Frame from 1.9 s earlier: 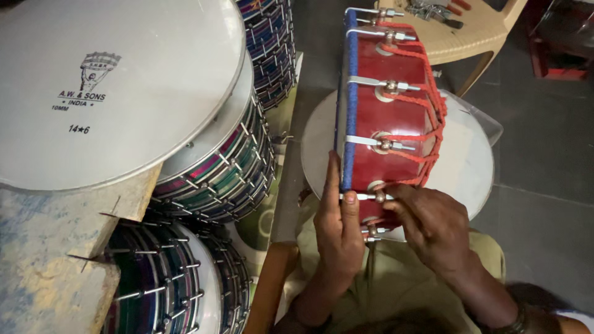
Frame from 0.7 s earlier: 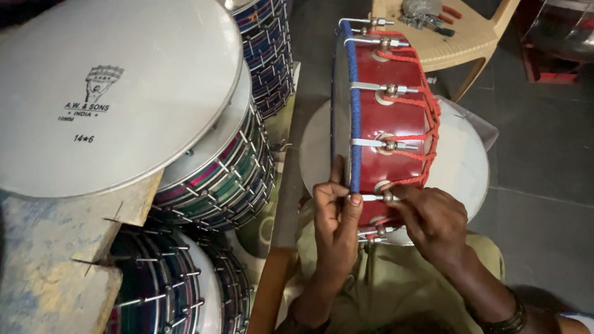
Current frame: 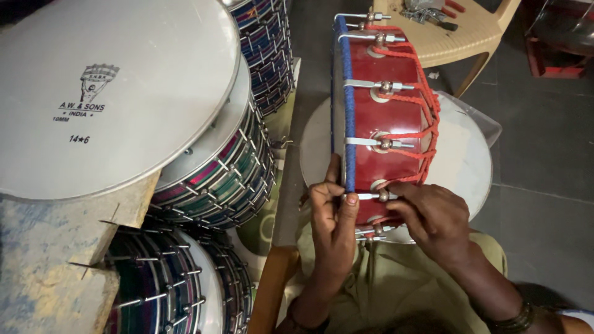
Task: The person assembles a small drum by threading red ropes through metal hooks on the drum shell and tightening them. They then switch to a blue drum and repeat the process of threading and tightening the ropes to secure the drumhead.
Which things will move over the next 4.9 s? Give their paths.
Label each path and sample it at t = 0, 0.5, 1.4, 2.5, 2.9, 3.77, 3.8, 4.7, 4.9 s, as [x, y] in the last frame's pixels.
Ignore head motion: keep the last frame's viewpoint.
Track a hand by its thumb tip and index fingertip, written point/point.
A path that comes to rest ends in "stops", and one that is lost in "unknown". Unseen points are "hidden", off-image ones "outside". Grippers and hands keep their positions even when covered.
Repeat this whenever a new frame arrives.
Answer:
red drum with blue rim and red ropes: [382, 125] [384, 120] [383, 123] [388, 119] [401, 121] [403, 139] stops
left hand: [350, 195]/[344, 194] [355, 191]/[348, 191] [357, 161]/[335, 116] [361, 223]/[332, 178] [352, 195]/[336, 165] [364, 154]/[348, 115] [365, 154]/[349, 115] [377, 140]/[354, 93] [378, 140]/[353, 93]
right hand: [391, 202]/[393, 187] [393, 192]/[395, 180] [389, 154]/[394, 138] [381, 223]/[381, 215] [388, 190]/[389, 176] [413, 140]/[413, 123] [413, 140]/[414, 123] [429, 126]/[431, 105] [431, 125]/[431, 109]

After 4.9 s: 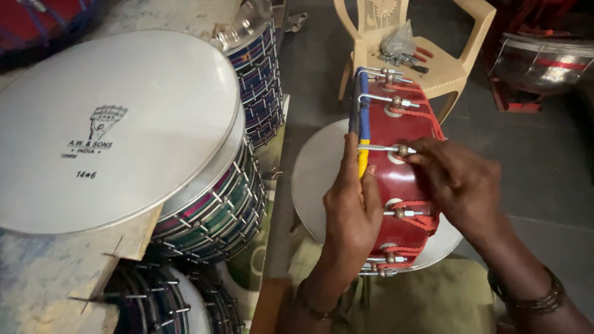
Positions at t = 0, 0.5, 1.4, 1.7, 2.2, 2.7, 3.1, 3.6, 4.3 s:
red drum with blue rim and red ropes: [394, 169] [393, 163] [392, 157] [391, 156] [390, 154] [392, 155] [393, 154] [394, 158] [392, 148]
left hand: [370, 170]/[346, 131] [366, 140]/[352, 102] [363, 137]/[353, 101] [366, 130]/[353, 95] [366, 129]/[347, 94] [365, 127]/[349, 89] [370, 154]/[364, 117] [374, 179]/[349, 130] [372, 175]/[370, 143]
right hand: [413, 157]/[412, 143] [421, 146]/[420, 126] [403, 183]/[402, 168] [406, 176]/[404, 160] [403, 171]/[402, 158] [403, 168]/[403, 157] [409, 168]/[407, 154] [411, 163]/[407, 154] [392, 215]/[396, 204]

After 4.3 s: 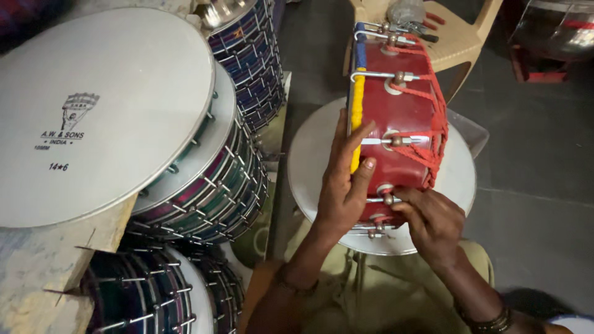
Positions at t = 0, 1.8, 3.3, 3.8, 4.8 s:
red drum with blue rim and red ropes: [394, 128] [395, 124] [389, 112] [398, 141] [405, 139]
left hand: [372, 159]/[370, 124] [388, 168]/[359, 127] [366, 176]/[341, 144] [369, 134]/[327, 77] [376, 170]/[364, 130]
right hand: [394, 200]/[398, 188] [392, 201]/[388, 187] [410, 175]/[412, 161] [403, 195]/[405, 177] [427, 160]/[430, 144]

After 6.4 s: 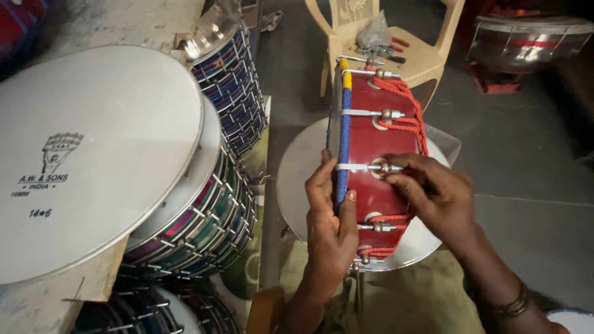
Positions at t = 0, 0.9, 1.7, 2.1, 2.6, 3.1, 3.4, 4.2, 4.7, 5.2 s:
red drum with blue rim and red ropes: [375, 160] [371, 162] [363, 161] [372, 159] [355, 139] [382, 172] [359, 173] [356, 166] [353, 164] [347, 165]
left hand: [349, 193]/[332, 160] [348, 202]/[326, 166] [343, 202]/[319, 166] [347, 204]/[322, 171] [349, 225]/[322, 197] [352, 218]/[352, 186] [348, 198]/[353, 171] [341, 197]/[344, 164] [340, 190]/[337, 160] [332, 189]/[306, 151]
right hand: [395, 177]/[394, 161] [388, 175]/[386, 162] [377, 234]/[378, 219] [381, 237]/[380, 219] [378, 186]/[375, 174] [402, 151]/[398, 141] [392, 172]/[389, 152] [387, 194]/[386, 179] [370, 239]/[371, 225] [370, 239]/[366, 221]

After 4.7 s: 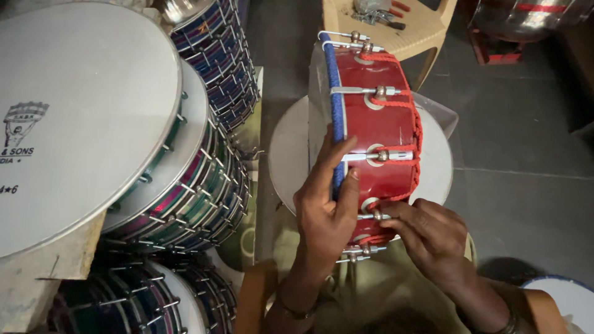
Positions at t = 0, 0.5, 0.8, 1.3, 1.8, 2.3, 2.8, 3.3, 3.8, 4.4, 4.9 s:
red drum with blue rim and red ropes: [366, 141] [359, 142] [362, 134] [416, 167] [423, 147] [443, 143] [412, 133] [392, 127] [400, 125] [384, 138] [376, 135]
left hand: [353, 170]/[350, 138] [344, 169]/[315, 129] [340, 167]/[305, 129] [412, 130]/[400, 71] [419, 156]/[422, 147] [438, 148]/[453, 133] [396, 124]/[407, 108] [380, 115]/[393, 92] [387, 102]/[397, 80] [350, 131]/[360, 122] [342, 145]/[351, 132]
right hand: [383, 219]/[384, 205] [383, 219]/[379, 201] [422, 192]/[417, 184] [417, 261]/[421, 240] [412, 197]/[419, 178] [460, 162]/[467, 151] [444, 145]/[444, 130] [398, 181]/[399, 164] [410, 165]/[409, 153] [457, 161]/[454, 152] [435, 130]/[433, 117]

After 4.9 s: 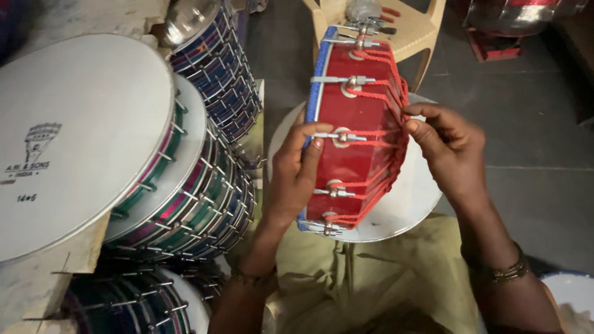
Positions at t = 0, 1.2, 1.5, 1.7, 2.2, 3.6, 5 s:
red drum with blue rim and red ropes: [353, 130] [396, 154] [405, 151] [399, 156] [412, 175] outside [499, 173]
left hand: [320, 140]/[328, 128] [426, 205]/[450, 169] [410, 221]/[418, 183] [389, 225]/[388, 179] [410, 211]/[413, 171] [421, 200]/[424, 190] [444, 210]/[444, 206]
right hand: [409, 123]/[407, 111] [499, 159]/[489, 164] [520, 149]/[502, 152] [510, 151]/[492, 165] [433, 179]/[425, 174] outside [487, 205]/[487, 207]

